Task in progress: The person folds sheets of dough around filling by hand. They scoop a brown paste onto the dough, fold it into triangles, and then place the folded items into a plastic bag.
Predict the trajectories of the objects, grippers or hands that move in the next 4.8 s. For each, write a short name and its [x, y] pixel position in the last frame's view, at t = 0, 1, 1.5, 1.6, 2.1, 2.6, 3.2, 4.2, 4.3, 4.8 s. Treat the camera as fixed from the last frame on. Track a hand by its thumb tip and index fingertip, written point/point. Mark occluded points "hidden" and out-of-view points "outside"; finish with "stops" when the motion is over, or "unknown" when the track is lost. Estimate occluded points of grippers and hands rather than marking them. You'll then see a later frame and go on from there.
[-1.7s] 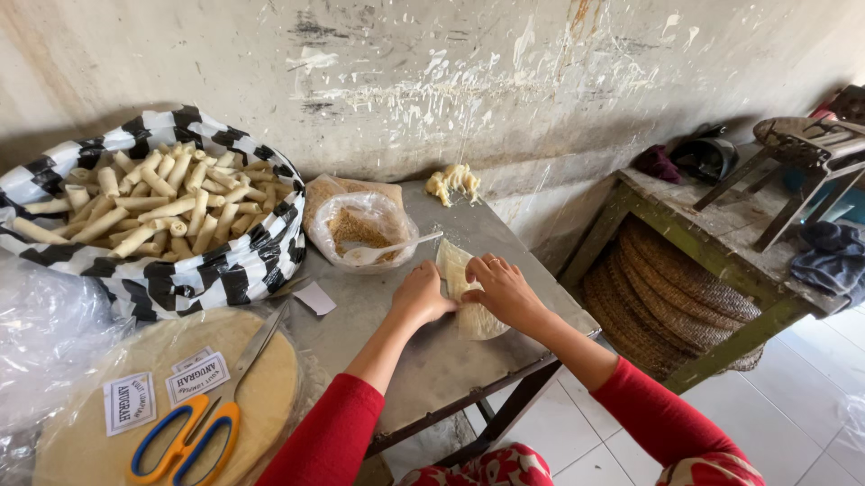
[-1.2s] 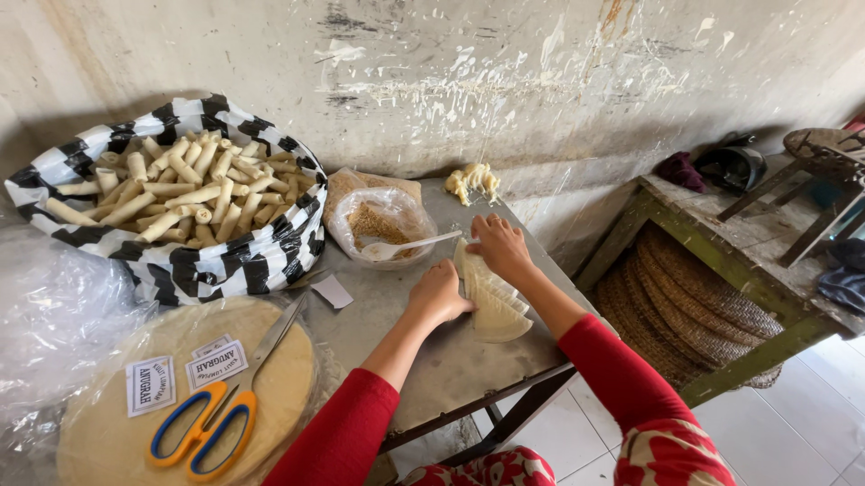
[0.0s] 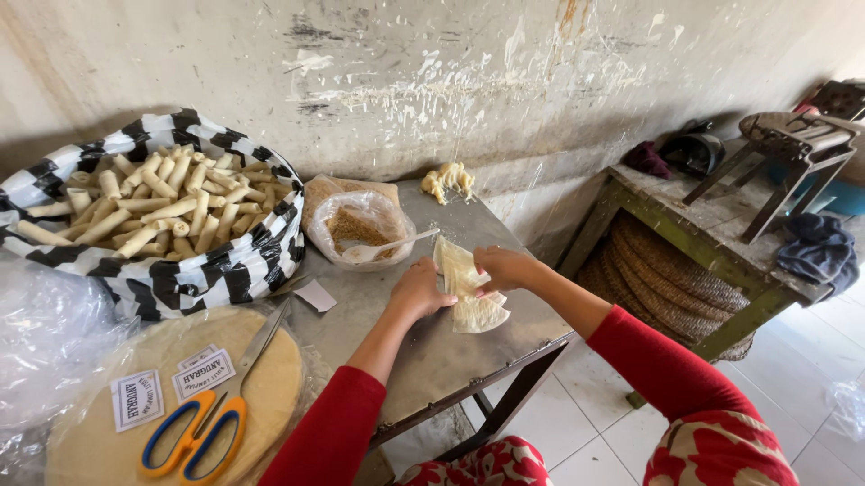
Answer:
left hand: [455, 302]/[432, 270] [455, 305]/[431, 270] [456, 304]/[431, 270] [455, 306]/[431, 272] [455, 303]/[431, 273] [452, 301]/[433, 269] [449, 299]/[434, 267] [450, 260]/[439, 239] stops
right hand: [479, 298]/[482, 270] [440, 248]/[453, 225] [463, 287]/[476, 266] [469, 302]/[477, 275] [514, 269]/[506, 253] [483, 224]/[505, 240] [496, 228]/[504, 235] [529, 234]/[520, 237] [531, 230]/[520, 237] [525, 239]/[524, 242]

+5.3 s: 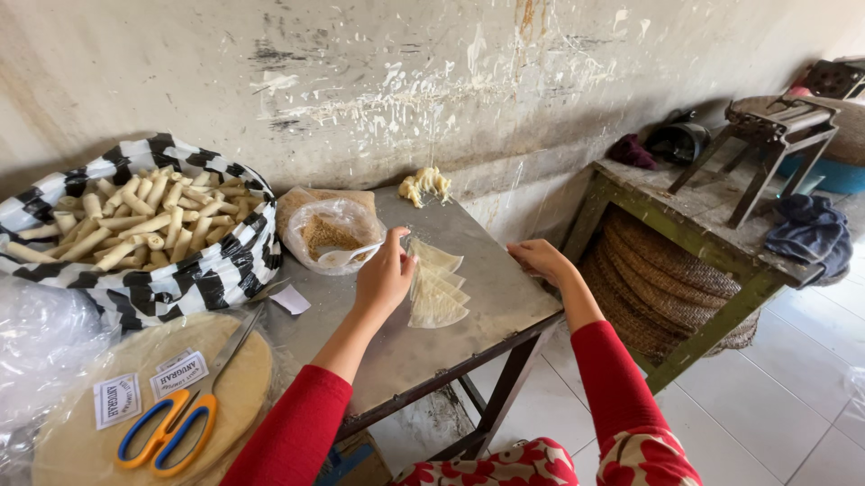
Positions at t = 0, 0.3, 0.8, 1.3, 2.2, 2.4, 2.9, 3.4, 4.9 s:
white plastic spoon: [362, 250] [362, 250] [362, 250] [362, 250] [352, 203] [357, 199] [359, 213] [353, 216] [353, 222]
clear plastic bag of brown filling: [330, 231] [330, 231] [330, 231] [336, 221] [328, 217] [330, 209] [326, 229] stops
left hand: [414, 257]/[403, 234] [416, 254]/[405, 232] [413, 255]/[404, 233] [322, 214]/[307, 203] [330, 235]/[325, 238] [322, 217]/[316, 216] [350, 290]/[347, 269] [310, 286]/[297, 292] [293, 267]/[299, 269]
right hand: [509, 246]/[515, 263] [517, 260]/[514, 266] [537, 302]/[524, 277] [413, 231]/[411, 209] [376, 199]/[373, 189] [378, 197]/[374, 189] [369, 212]/[364, 197] [366, 213]/[366, 205] [373, 210]/[372, 208]

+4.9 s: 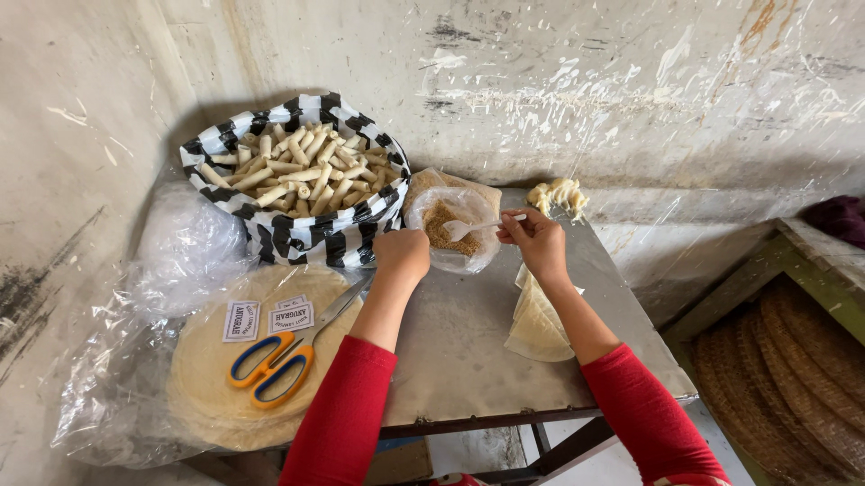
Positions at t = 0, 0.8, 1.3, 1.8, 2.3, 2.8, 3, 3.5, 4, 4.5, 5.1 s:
white plastic spoon: [481, 224] [485, 226] [569, 275] [593, 329] [598, 339] [555, 253] [476, 226] [473, 241] stops
triangular dough sheet: [537, 340] [537, 340] [537, 340] [537, 340] [537, 340] [537, 340] [537, 340] [537, 340] [549, 342] [551, 344] [569, 377]
left hand: [411, 252]/[415, 254] [419, 270]/[414, 263] [476, 311]/[466, 298] [510, 348]/[504, 312] [509, 350]/[506, 318] [520, 359]/[511, 326] [512, 357]/[503, 329] [522, 354]/[502, 337] [518, 349]/[504, 336] [522, 339]/[509, 333] [543, 374]/[523, 364]
right hand: [507, 218]/[505, 214] [520, 214]/[513, 216] [615, 267]/[606, 267] [642, 325]/[631, 321] [649, 348]/[640, 343] [599, 259]/[593, 253] [511, 226]/[513, 218] [571, 344]/[589, 345] [575, 355]/[585, 346] [576, 359]/[577, 344] [597, 389]/[601, 384]

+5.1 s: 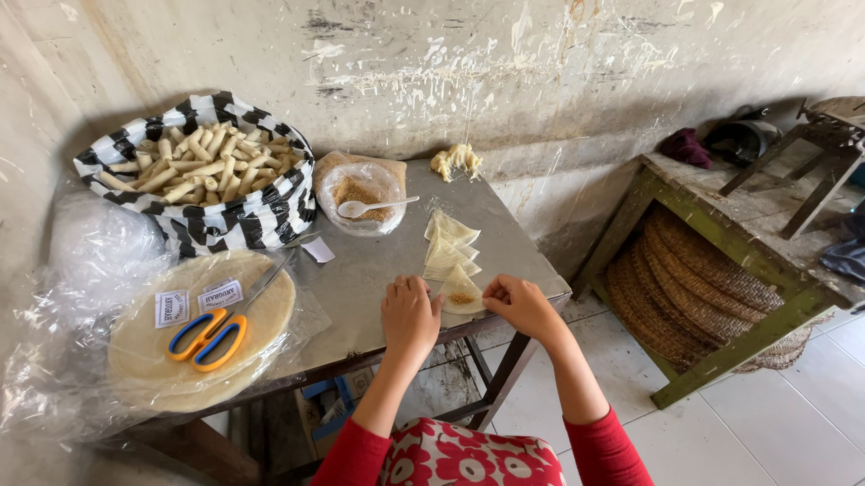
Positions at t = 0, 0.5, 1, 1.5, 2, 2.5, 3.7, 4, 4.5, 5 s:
left hand: [442, 298]/[425, 294] [445, 297]/[432, 289] [450, 316]/[438, 293] [446, 302]/[447, 303] [455, 307]/[452, 285] [454, 301]/[448, 297] [450, 291]/[439, 288] [446, 298]/[440, 295] [451, 300]/[439, 293] [453, 310]/[442, 308]
right hand: [484, 299]/[488, 296] [481, 297]/[485, 289] [474, 297]/[474, 288] [460, 324]/[463, 298] [463, 295]/[464, 278] [467, 299]/[482, 279] [460, 291]/[463, 284] [459, 296]/[459, 290] [463, 302]/[467, 293] [463, 313]/[467, 301]

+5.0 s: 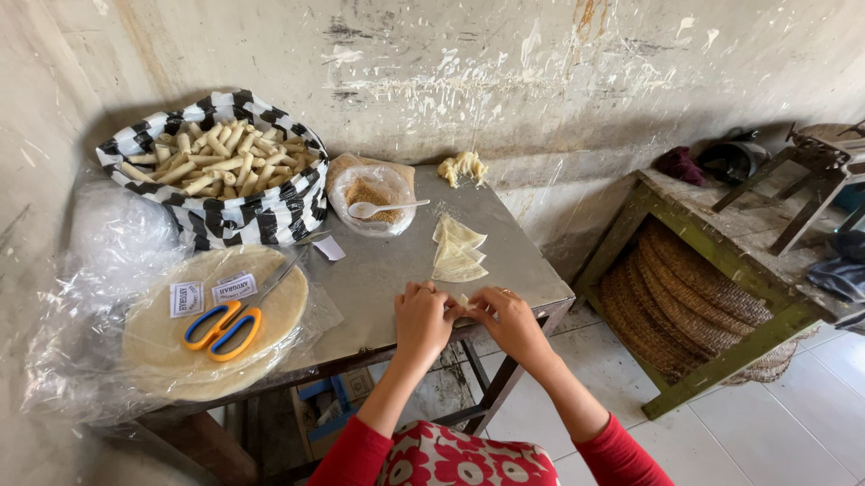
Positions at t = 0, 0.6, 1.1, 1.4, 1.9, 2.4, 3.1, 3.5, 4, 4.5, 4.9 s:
white plastic spoon: [387, 207] [387, 207] [387, 207] [387, 207] [387, 207] [385, 201] [407, 190] [399, 192] [396, 200] [395, 197] [390, 204]
triangular dough sheet: [461, 304] [458, 294] [510, 180] hidden hidden hidden hidden hidden hidden hidden hidden
triangular dough sheet: [458, 269] [458, 269] [458, 269] [458, 269] [446, 265] [449, 264] [405, 282] [380, 282] [374, 275] [365, 270] [362, 271]
left hand: [461, 311]/[451, 309] [427, 231]/[418, 225] [434, 241]/[429, 237] [431, 241]/[425, 231] [438, 252]/[419, 252] [427, 268]/[415, 252] [394, 279]/[376, 275] [359, 284]/[345, 271] [370, 286]/[342, 271] [348, 280]/[326, 269] [341, 278]/[321, 265]
right hand: [472, 313]/[475, 302] [484, 302]/[456, 273] [511, 199]/[526, 194] [302, 154]/[291, 140] [431, 171]/[437, 166] [415, 201]/[417, 193] [417, 173]/[424, 171] [418, 174]/[423, 174] [419, 184]/[423, 186] stops

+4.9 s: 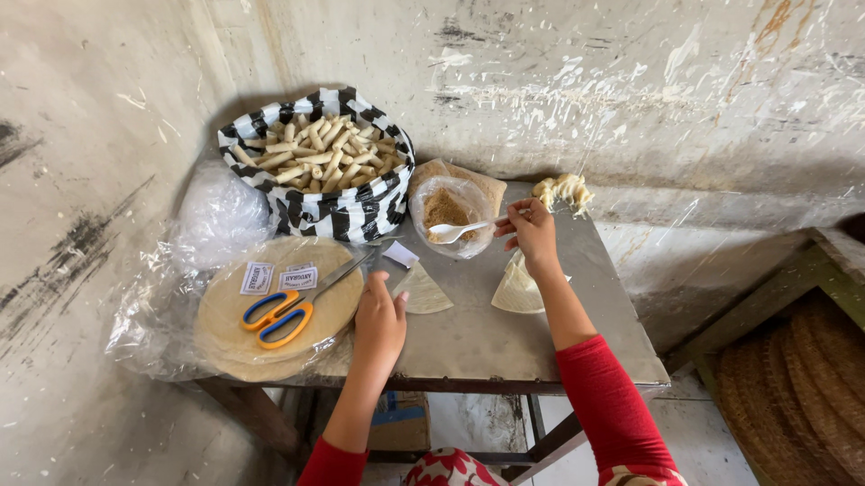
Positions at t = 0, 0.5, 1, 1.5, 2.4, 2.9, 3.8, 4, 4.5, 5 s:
white plastic spoon: [472, 225] [442, 255] [440, 248] [469, 227] stops
left hand: [402, 294]/[385, 277] [392, 297]/[381, 272] [392, 298]/[382, 269] [405, 301]/[388, 279] [415, 303]/[400, 288] [414, 309]/[400, 287] [407, 314]/[411, 303] [401, 316]/[409, 306] [409, 301]/[404, 298] [407, 298]/[405, 295]
right hand: [512, 208]/[511, 208] [472, 230]/[471, 229] [481, 235]/[471, 230] [454, 249]/[461, 246] [428, 283]/[425, 275] [428, 306]/[422, 297] [434, 299]/[420, 299] [431, 302]/[417, 298] [420, 294]/[414, 287] [423, 291]/[422, 283]

